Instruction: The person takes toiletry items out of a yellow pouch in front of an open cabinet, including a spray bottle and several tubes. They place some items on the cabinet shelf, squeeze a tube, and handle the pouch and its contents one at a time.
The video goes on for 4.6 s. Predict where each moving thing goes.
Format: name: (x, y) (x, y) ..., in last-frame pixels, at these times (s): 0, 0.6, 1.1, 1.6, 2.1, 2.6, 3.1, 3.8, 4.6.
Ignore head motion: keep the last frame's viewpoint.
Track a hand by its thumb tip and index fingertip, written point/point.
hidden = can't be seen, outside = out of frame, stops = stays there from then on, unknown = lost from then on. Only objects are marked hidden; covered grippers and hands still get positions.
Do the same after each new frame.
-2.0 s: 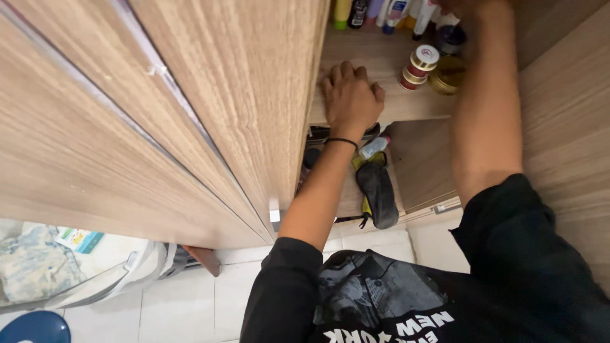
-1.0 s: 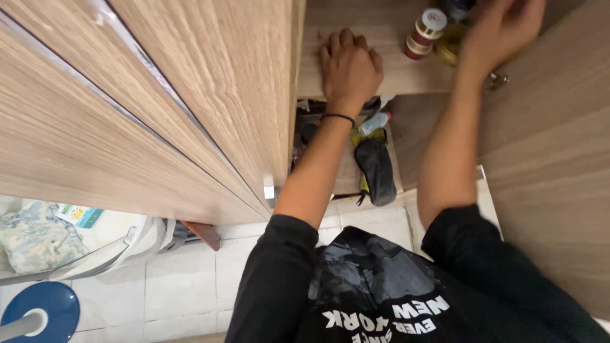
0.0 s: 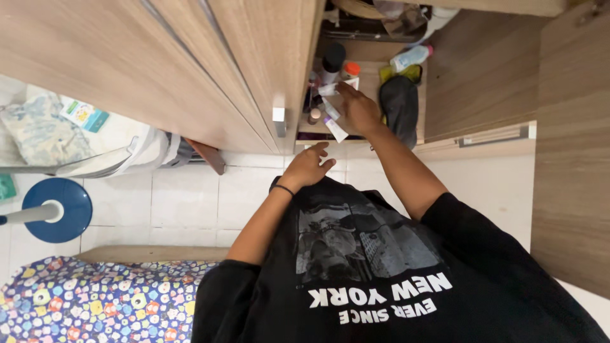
white tube with pink label: (338, 87) (349, 121) (346, 113) (349, 109) (388, 112) (450, 138) (438, 172) (362, 152) (355, 141)
yellow and gray cloth: (398, 107) (398, 107) (398, 107) (399, 103) (409, 163) (450, 141) (423, 176) (373, 156) (349, 161)
left hand: (334, 161)/(327, 142) (341, 136)/(327, 109) (346, 122)/(337, 111) (337, 120)/(346, 111) (364, 130)/(378, 112) (417, 153)/(440, 121) (417, 168)/(440, 136) (359, 147)/(388, 119) (330, 141)/(367, 125)
right hand: (344, 106)/(339, 90) (361, 114)/(356, 109) (376, 153)/(414, 140) (385, 148)/(405, 138) (441, 162)/(434, 168) (446, 176)/(458, 130) (438, 178)/(442, 146) (385, 162)/(392, 138) (360, 169)/(370, 152)

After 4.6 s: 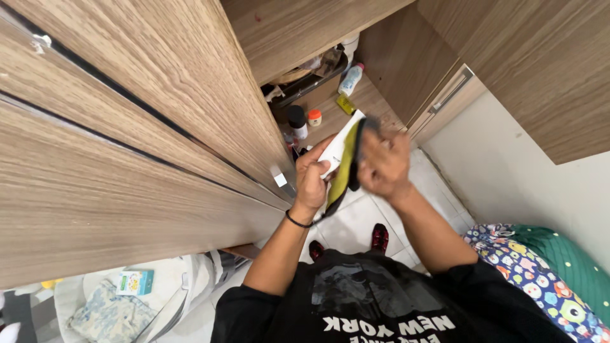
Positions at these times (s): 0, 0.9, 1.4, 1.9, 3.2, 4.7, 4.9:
white tube with pink label: (340, 144) (394, 99) (410, 92) (395, 106) (397, 98) (402, 99) (405, 106)
yellow and gray cloth: (349, 164) (472, 136) (466, 161) (456, 137) (465, 142) (495, 162) (512, 167)
left hand: (327, 161)/(342, 134) (391, 117)/(389, 104) (401, 109)/(406, 100) (380, 108)/(390, 89) (375, 113)/(380, 82) (422, 139)/(399, 88) (419, 143)/(400, 96)
right hand: (358, 161)/(356, 145) (424, 106)/(422, 99) (433, 101)/(431, 101) (416, 107)/(417, 98) (414, 103)/(404, 95) (416, 124)/(408, 116) (426, 120)/(411, 117)

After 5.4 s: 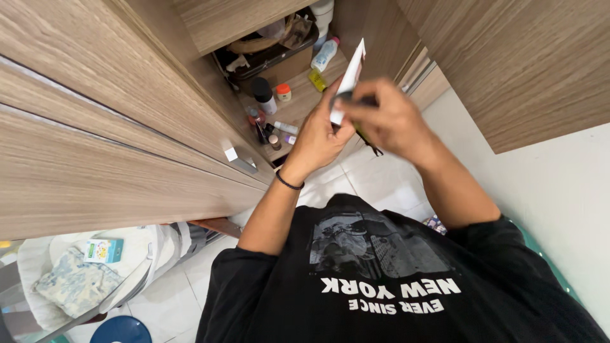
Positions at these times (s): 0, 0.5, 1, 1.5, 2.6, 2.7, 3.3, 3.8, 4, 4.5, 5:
white tube with pink label: (349, 82) (348, 108) (349, 76) (345, 78) (336, 88) (336, 90) (336, 85) (325, 91) (334, 94) (318, 71) (316, 46)
yellow and gray cloth: (361, 126) (362, 113) (367, 101) (348, 124) (351, 142) (350, 144) (345, 139) (346, 111) (370, 109) (353, 121) (332, 122)
left hand: (350, 122)/(342, 77) (354, 127)/(349, 84) (344, 114)/(326, 72) (341, 115)/(331, 74) (335, 118)/(321, 73) (336, 117)/(318, 72) (333, 118)/(323, 80) (323, 113)/(316, 84) (324, 116)/(321, 89) (299, 99)/(319, 85) (304, 80)/(315, 79)
right hand: (359, 110)/(341, 101) (372, 98)/(354, 81) (379, 104)/(379, 98) (355, 105)/(345, 96) (348, 99)/(332, 84) (352, 95)/(337, 75) (344, 103)/(329, 91) (360, 79)/(350, 69) (389, 68)/(385, 59) (366, 97)/(384, 77) (348, 145)/(343, 129)

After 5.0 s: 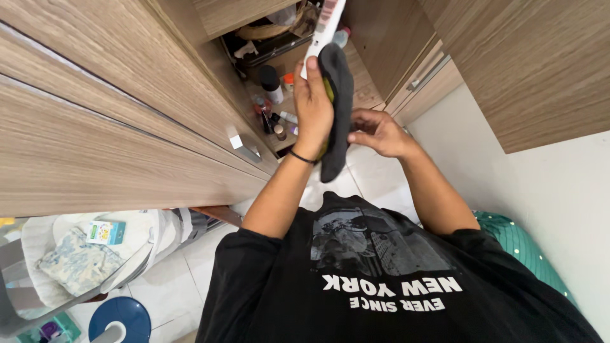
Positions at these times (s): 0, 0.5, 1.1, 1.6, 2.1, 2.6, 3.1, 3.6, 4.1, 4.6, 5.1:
white tube with pink label: (324, 29) (298, 30) (357, 84) (339, 97) (331, 103) (341, 106) (341, 103) (336, 67) (353, 56) (351, 60) (352, 67)
yellow and gray cloth: (336, 110) (345, 107) (402, 93) (348, 128) (367, 130) (366, 142) (349, 88) (372, 106) (344, 111) (353, 103) (357, 107)
left hand: (310, 64)/(321, 63) (292, 61)/(294, 54) (341, 102)/(338, 81) (335, 106)/(327, 95) (329, 110)/(325, 101) (340, 116)/(338, 107) (342, 109)/(340, 101) (320, 94)/(324, 77) (340, 93)/(334, 74) (335, 98)/(332, 78) (337, 105)/(333, 81)
right hand: (352, 134)/(347, 117) (400, 91)/(397, 92) (421, 74)/(421, 65) (374, 97)/(377, 81) (369, 99)/(365, 92) (376, 86)/(374, 97) (375, 86)/(371, 74) (408, 62)/(388, 59) (357, 75)/(348, 73) (374, 57)/(358, 55) (388, 40)/(371, 44)

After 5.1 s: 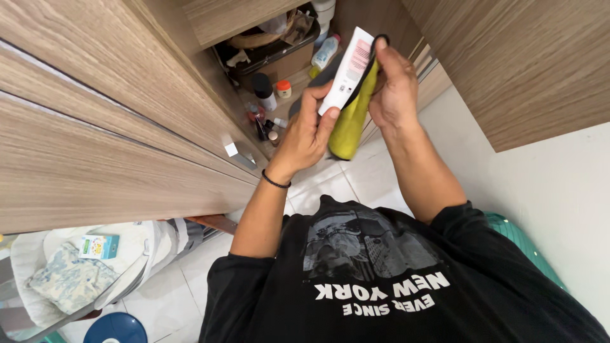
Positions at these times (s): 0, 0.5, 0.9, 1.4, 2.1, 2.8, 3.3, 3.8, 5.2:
white tube with pink label: (348, 71) (352, 62) (308, 80) (323, 86) (341, 91) (322, 44) outside outside hidden
yellow and gray cloth: (354, 110) (339, 115) (343, 85) (340, 141) (352, 114) (345, 137) (384, 103) (349, 72) (341, 79)
left hand: (335, 108)/(329, 85) (345, 100)/(325, 78) (314, 81)/(322, 68) (311, 78)/(329, 67) (349, 100)/(350, 90) (315, 46)/(313, 29) outside outside outside
right hand: (382, 44)/(366, 48) (347, 85)/(352, 65) (338, 100)/(337, 87) (358, 109)/(358, 95) (350, 106)/(362, 94) (358, 131)/(358, 119) (386, 76)/(385, 60) (360, 66)/(357, 50) (377, 115)/(374, 109)

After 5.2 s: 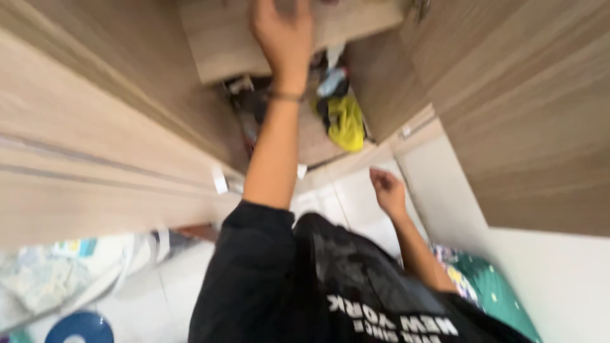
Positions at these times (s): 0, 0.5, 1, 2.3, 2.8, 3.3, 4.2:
yellow and gray cloth: (343, 119) (343, 119) (343, 119) (368, 130) (359, 153) (348, 185) (340, 189)
small white tube with purple cap: (301, 171) (295, 170) (299, 193) (322, 125) (346, 139) (346, 149) (341, 148)
left hand: outside (285, 222)/(283, 220) (275, 208)/(280, 205) (318, 167)/(313, 148) (337, 193)/(337, 167) (339, 200)/(338, 175) (330, 195)/(326, 174)
right hand: (373, 176)/(371, 169) (296, 189)/(296, 175) (296, 206)/(288, 197) (383, 138)/(390, 127) (361, 181)/(353, 170) (353, 181)/(353, 170) (340, 192)/(338, 176)

